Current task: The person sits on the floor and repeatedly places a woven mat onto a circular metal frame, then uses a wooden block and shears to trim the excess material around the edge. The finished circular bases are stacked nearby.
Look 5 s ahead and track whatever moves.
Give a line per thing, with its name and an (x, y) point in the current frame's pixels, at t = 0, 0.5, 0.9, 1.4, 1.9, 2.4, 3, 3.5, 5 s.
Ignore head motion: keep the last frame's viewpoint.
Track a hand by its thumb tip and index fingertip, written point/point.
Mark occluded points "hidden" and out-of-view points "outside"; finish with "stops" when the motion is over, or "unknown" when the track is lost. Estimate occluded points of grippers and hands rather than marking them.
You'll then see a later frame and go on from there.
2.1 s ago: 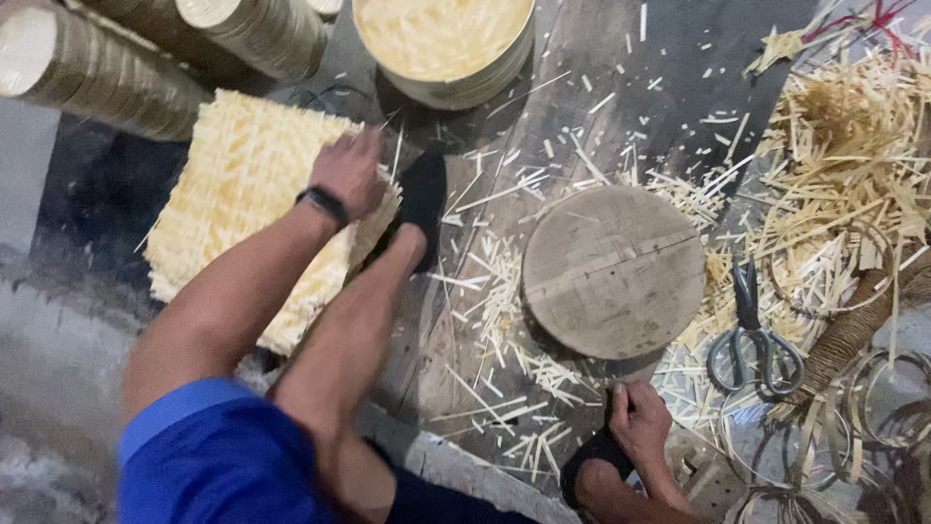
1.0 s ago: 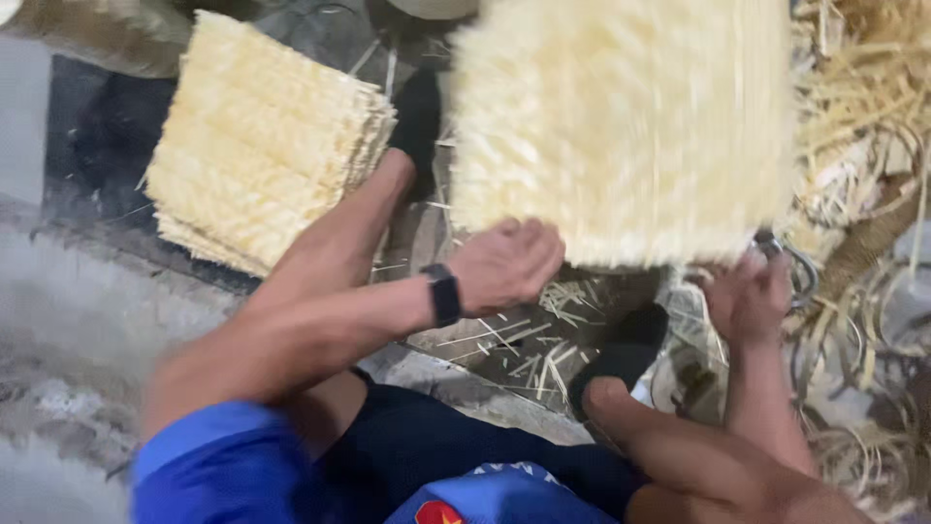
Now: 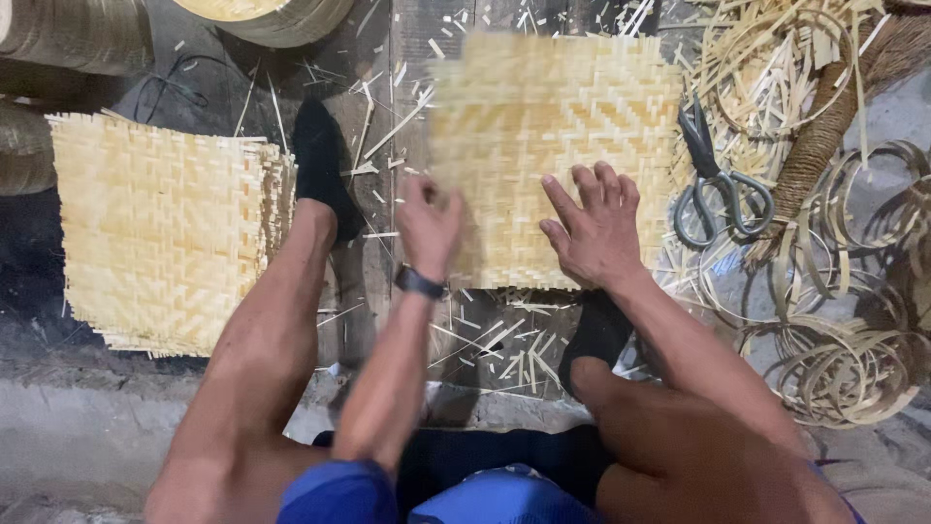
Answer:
woven bamboo mat: (556, 160) (553, 148) (538, 153) (531, 153) (522, 141) (515, 122) (545, 158) stops
bamboo hoop: hidden hidden hidden hidden hidden hidden outside (750, 165) (590, 225)
left hand: (456, 186)/(439, 182) (453, 174)/(441, 162) (445, 178)/(422, 172) (446, 172)/(426, 166) (439, 164)/(414, 156) (429, 153)/(373, 126) (420, 115)/(359, 81) (461, 92)/(511, 97) (418, 152)/(432, 184)
right hand: (542, 226)/(547, 178) (545, 218)/(548, 169) (672, 151)/(682, 133) (774, 148)/(778, 142) (880, 251)/(893, 238) outside outside outside (748, 114)/(703, 142)

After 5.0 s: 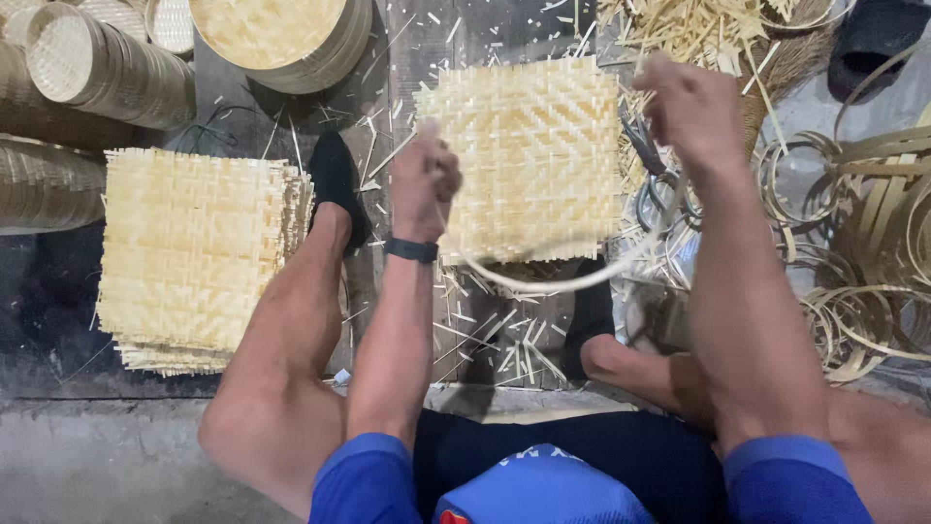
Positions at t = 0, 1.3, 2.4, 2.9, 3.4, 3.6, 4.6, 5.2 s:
woven bamboo mat: (521, 160) (521, 160) (521, 160) (521, 160) (530, 163) (529, 170) (515, 188) (515, 201)
bamboo hoop: (560, 167) (515, 175) (521, 174) (534, 175) (528, 182) (525, 186) (526, 190) (532, 197)
left hand: (429, 125)/(439, 151) (429, 187)/(422, 180) (438, 184)/(432, 185) (510, 88)/(508, 85) (513, 85)/(505, 99) (515, 83)/(505, 105) (485, 93)/(469, 75) (439, 154)/(444, 183)
right hand: (650, 62)/(631, 99) (601, 173)/(607, 161) (602, 175)/(605, 170) (489, 262)/(490, 212) (537, 85)/(536, 89) (551, 78)/(550, 79) (484, 80)/(492, 94) (462, 112)/(496, 124)

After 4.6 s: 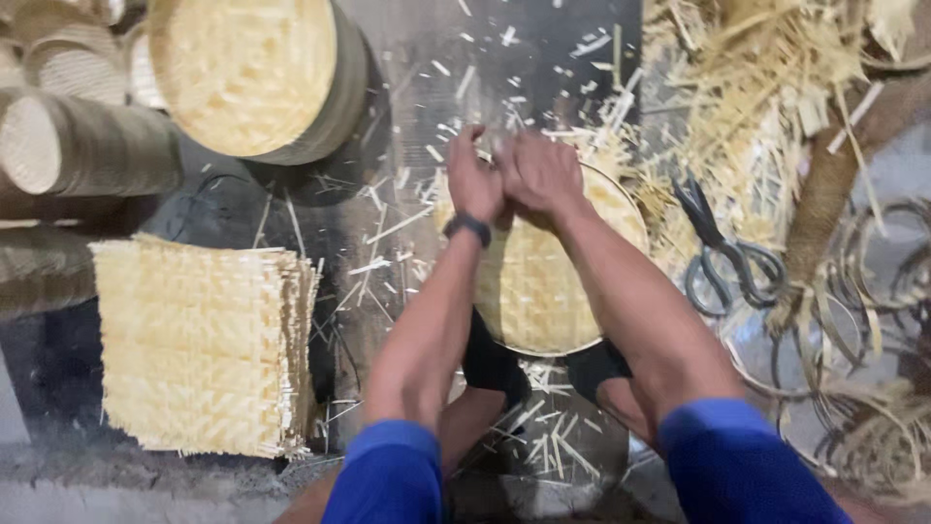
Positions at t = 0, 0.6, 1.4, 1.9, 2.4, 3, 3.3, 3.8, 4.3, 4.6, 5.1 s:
woven bamboo mat: (538, 265) (542, 261) (538, 250) (530, 216) (564, 265) (560, 291) (559, 289) (549, 271) stops
round wooden block: hidden hidden hidden (554, 261) (561, 262) (560, 288) (563, 282) (553, 263) stops
bamboo hoop: (553, 256) (561, 253) (538, 250) (540, 247) (561, 262) (560, 287) (562, 282) (553, 263) stops
large metal shears: (717, 247) (717, 247) (717, 247) (717, 247) (717, 247) (717, 247) (716, 231) (684, 277) (651, 234) (688, 253) (658, 226)
left hand: (500, 152)/(481, 128) (452, 208)/(461, 229) (434, 269)/(435, 272) (400, 239)/(430, 220) (493, 251)/(455, 237) (532, 289)/(501, 244) (611, 270)/(542, 232) (598, 299)/(586, 246) (593, 306)/(585, 245) (580, 322)/(596, 263) (556, 327)/(595, 280)
right hand: (498, 148)/(509, 155) (471, 186)/(514, 191) (672, 300)/(689, 282) (735, 232)/(684, 196) (625, 244)/(639, 213) (580, 263)/(582, 224) (710, 268)/(745, 242) (677, 300)/(707, 280) (653, 252)/(687, 244) (670, 264)/(693, 252) (658, 241)/(695, 222)

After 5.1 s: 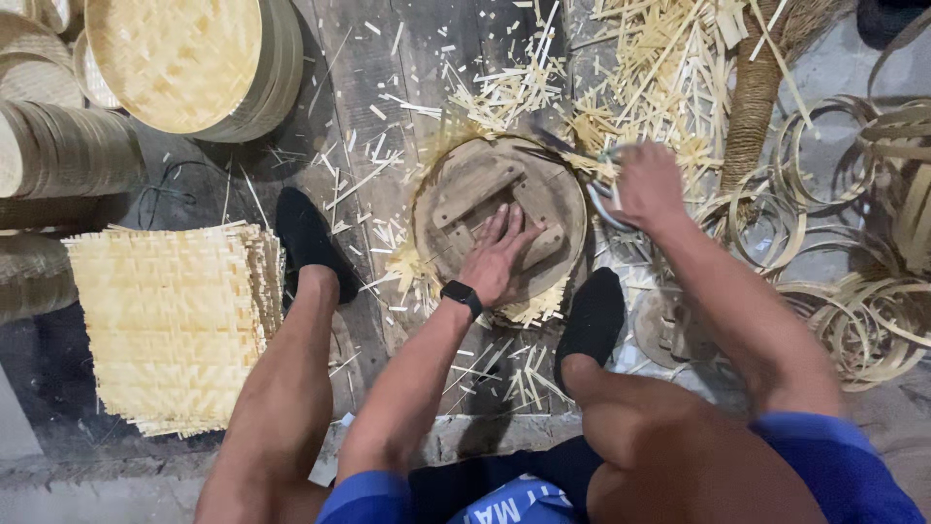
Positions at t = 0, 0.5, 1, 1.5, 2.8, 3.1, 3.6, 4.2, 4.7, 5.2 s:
large metal shears: (596, 167) (586, 165) (588, 158) (604, 166) (595, 167) (577, 161) (584, 172) (621, 167) (611, 177) (585, 172)
left hand: (510, 277)/(539, 224) (563, 243)/(523, 206) (545, 267)/(527, 215) (515, 288)/(528, 236) (540, 268)/(539, 196) (538, 278)/(552, 208) (564, 227)/(507, 196) (551, 278)/(528, 215) (532, 294)/(540, 232) (530, 296)/(539, 233)
right hand: (599, 182)/(633, 159) (598, 188)/(629, 161) (607, 168)/(630, 171) (634, 190)/(639, 175) (625, 186)/(654, 181) (604, 180)/(636, 165) (608, 188)/(635, 173) (654, 169)/(664, 159) (636, 183)/(662, 163) (632, 174)/(640, 145)

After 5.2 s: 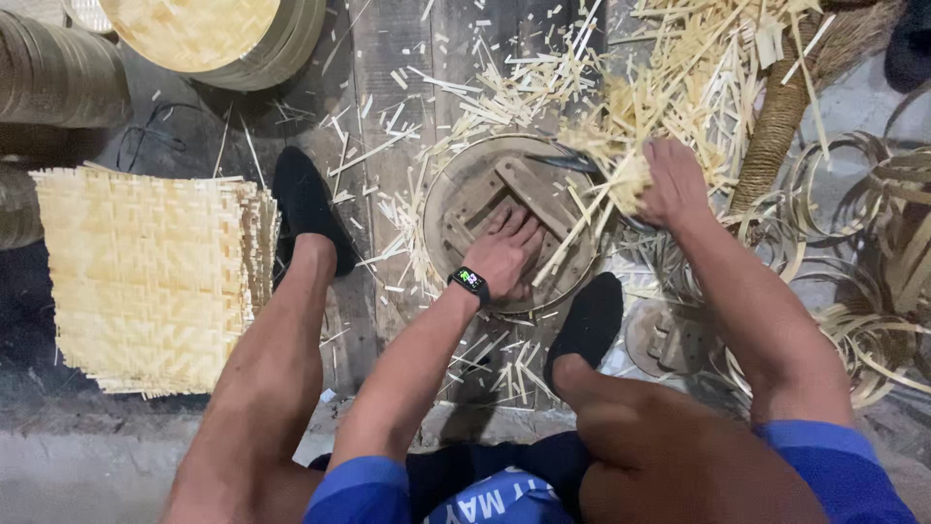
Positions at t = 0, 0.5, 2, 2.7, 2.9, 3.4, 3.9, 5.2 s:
woven bamboo mat: hidden hidden hidden hidden hidden (468, 134) (482, 148) (527, 190)
round wooden block: (511, 223) (499, 225) (516, 187) (519, 191) (522, 172) (604, 248) (572, 195) hidden
bamboo hoop: (511, 223) (499, 225) (516, 187) (518, 190) (514, 170) (463, 133) (481, 146) (526, 190)
large metal shears: (599, 172) (712, 132) (693, 156) (693, 156) (693, 156) (693, 156) (693, 156) (698, 168)
left hand: (523, 290)/(540, 228) (511, 205)/(516, 201) (474, 267)/(475, 272) (487, 262)/(478, 257) (481, 245)/(452, 235) (372, 156)/(382, 142) (383, 95)/(388, 105) (441, 273)/(482, 282)
right hand: (636, 179)/(648, 151) (681, 165)/(733, 154) (602, 209)/(602, 204) (544, 213)/(566, 183) (516, 194)/(543, 156) (614, 215)/(593, 206) (602, 229)/(568, 212) (686, 197)/(718, 166)

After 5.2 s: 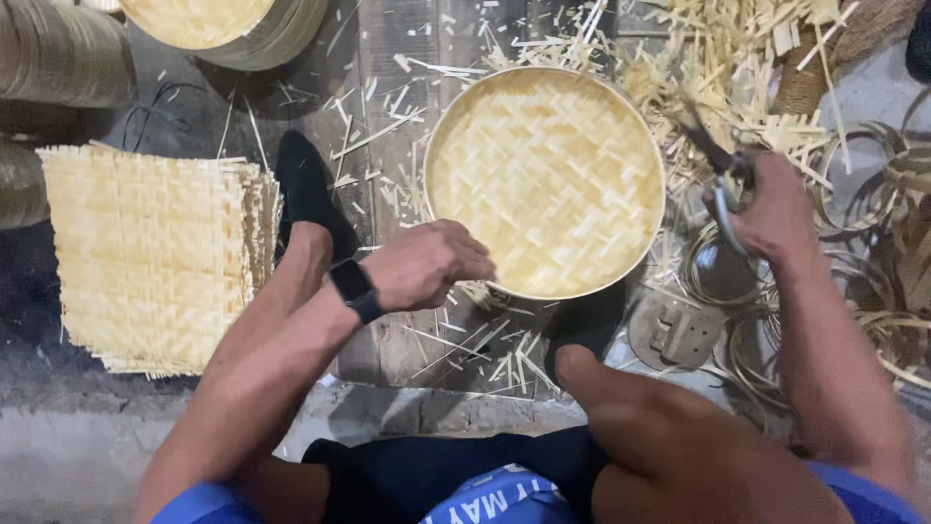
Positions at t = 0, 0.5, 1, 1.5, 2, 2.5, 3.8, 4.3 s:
woven bamboo mat: (544, 182) (543, 188) (540, 186) (539, 173) (536, 183) (538, 178) outside hidden
round wooden block: hidden hidden hidden (649, 162) (649, 162) (649, 162) (559, 166) (517, 135)
bamboo hoop: (544, 182) (543, 188) (540, 186) (539, 173) (536, 183) (538, 178) outside hidden
large metal shears: (724, 167) (685, 133) (681, 132) (671, 161) (685, 140) (702, 134) (699, 160) (699, 160)
left hand: (451, 264)/(492, 275) (434, 263)/(477, 276) (431, 260)/(474, 274) (442, 260)/(464, 262) (433, 256)/(467, 267) (432, 256)/(465, 258) (235, 32)/outside (255, 281)/(225, 279)
right hand: (708, 197)/(744, 166) (686, 164)/(731, 146) (681, 164)/(722, 146) (667, 190)/(678, 191) (692, 170)/(721, 160) (707, 167)/(720, 154) (614, 216)/(625, 210) (526, 287)/(524, 296)

